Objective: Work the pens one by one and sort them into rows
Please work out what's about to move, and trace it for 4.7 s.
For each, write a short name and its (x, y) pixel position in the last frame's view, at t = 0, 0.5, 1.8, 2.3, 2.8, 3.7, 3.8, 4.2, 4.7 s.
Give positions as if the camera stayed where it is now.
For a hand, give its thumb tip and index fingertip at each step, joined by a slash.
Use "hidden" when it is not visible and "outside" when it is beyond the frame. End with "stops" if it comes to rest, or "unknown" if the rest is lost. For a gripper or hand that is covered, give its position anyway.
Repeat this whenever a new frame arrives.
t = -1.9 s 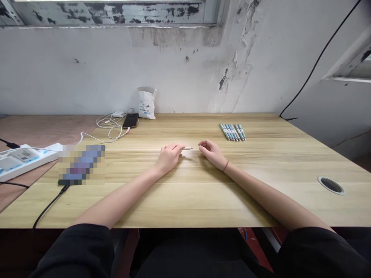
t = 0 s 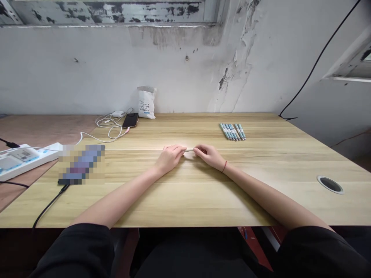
cream white pen: (187, 151) (187, 151) (188, 151) (188, 151) (228, 118) hidden hidden hidden hidden
left hand: (183, 152)/(187, 150) (183, 152)/(187, 150) (185, 153)/(187, 151) (183, 152)/(185, 151) (184, 153)/(188, 146) (185, 154)/(183, 157) (186, 154)/(182, 159) (192, 139)/(188, 143) (191, 142)/(188, 146)
right hand: (195, 150)/(195, 153) (195, 151)/(194, 150) (197, 150)/(195, 151) (196, 152)/(195, 154) (235, 130)/(233, 132) (232, 135)/(232, 138) (217, 138)/(218, 142) (197, 138)/(199, 142) (196, 140)/(198, 144)

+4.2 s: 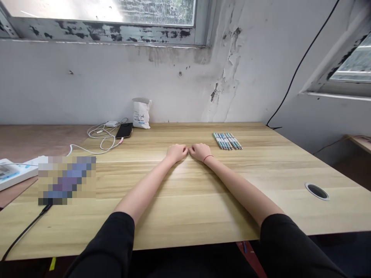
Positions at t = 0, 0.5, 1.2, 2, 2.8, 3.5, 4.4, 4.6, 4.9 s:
bunch of blue and white pens: (227, 141) (227, 141) (227, 141) (227, 141) (226, 141) (214, 139) (185, 167) (182, 171) (180, 172)
left hand: (187, 150)/(184, 153) (187, 152)/(183, 156) (187, 152)/(183, 157) (187, 152)/(183, 157) (186, 152)/(183, 157) (186, 153)/(183, 157) (180, 151)/(177, 146) (177, 152)/(175, 146) (175, 152)/(174, 146)
right hand: (192, 149)/(194, 153) (191, 151)/(193, 154) (191, 151)/(193, 154) (191, 150)/(193, 153) (214, 135)/(228, 130) (213, 143)/(213, 137) (174, 166)/(175, 157) (175, 167)/(175, 158) (178, 163)/(173, 152)

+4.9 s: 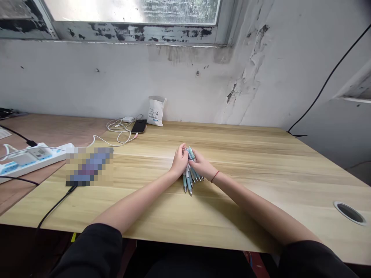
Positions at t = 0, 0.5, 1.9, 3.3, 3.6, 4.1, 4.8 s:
bunch of blue and white pens: (191, 170) (189, 173) (192, 168) (185, 157) stops
green and white pen: hidden hidden (202, 166) (202, 159) (202, 157) (202, 160) (201, 160)
left hand: (186, 151)/(185, 144) (191, 153)/(192, 154) (200, 164)/(200, 156) (201, 162)/(202, 154) (197, 158)/(196, 158) (199, 160)/(196, 165) (201, 162)/(199, 160)
right hand: (190, 162)/(185, 150) (191, 167)/(189, 157) (203, 167)/(199, 162) (212, 160)/(211, 160) (216, 158)/(215, 166) (217, 159)/(214, 162) (210, 158)/(210, 164)

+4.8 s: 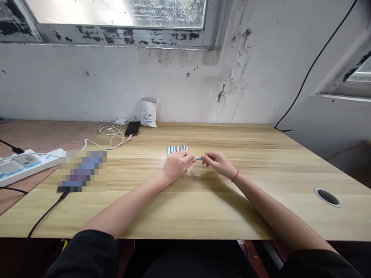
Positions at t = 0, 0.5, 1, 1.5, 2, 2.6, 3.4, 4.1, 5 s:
left hand: (194, 161)/(192, 158) (192, 159)/(194, 155) (193, 160)/(193, 155) (192, 161)/(199, 156) (191, 161)/(197, 156) (193, 161)/(195, 157) (190, 160)/(197, 156) (189, 159)/(196, 155) (191, 161)/(197, 158)
right hand: (203, 156)/(202, 162) (202, 158)/(200, 156) (203, 156)/(201, 155) (203, 156)/(201, 155) (204, 155)/(202, 154) (203, 156)/(200, 157) (203, 157)/(200, 155) (205, 155)/(205, 153) (203, 157)/(200, 156)

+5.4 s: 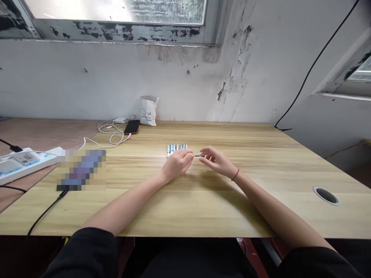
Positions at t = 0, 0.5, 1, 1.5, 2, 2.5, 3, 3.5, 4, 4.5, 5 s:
green and white pen: (194, 155) (194, 156) (194, 157) (194, 156) (195, 157) (229, 141) (227, 142) (226, 140) (226, 140) (223, 140) (223, 139)
right hand: (202, 158)/(201, 156) (203, 157)/(202, 156) (202, 159)/(202, 160) (204, 157)/(202, 158) (202, 158)/(206, 165) (228, 148)/(230, 150) (226, 148)/(229, 150) (226, 146)/(228, 149) (226, 146)/(227, 148) (225, 145)/(228, 146) (219, 149)/(218, 146)

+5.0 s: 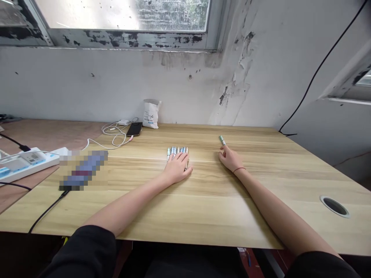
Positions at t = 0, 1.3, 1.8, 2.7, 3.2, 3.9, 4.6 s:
cream white pen: (187, 151) (187, 151) (190, 157) (196, 155) (191, 159) (193, 161) (193, 162)
left hand: (191, 167)/(191, 157) (191, 167)/(190, 155) (186, 166)/(190, 156) (189, 165)/(188, 161) (188, 157)/(192, 155) (191, 162)/(190, 163) (190, 163)/(189, 166)
right hand: (220, 153)/(219, 149) (195, 168)/(192, 164) (191, 170)/(188, 162) (198, 165)/(196, 165) (200, 161)/(196, 158) (205, 160)/(203, 163) (205, 160)/(201, 163)

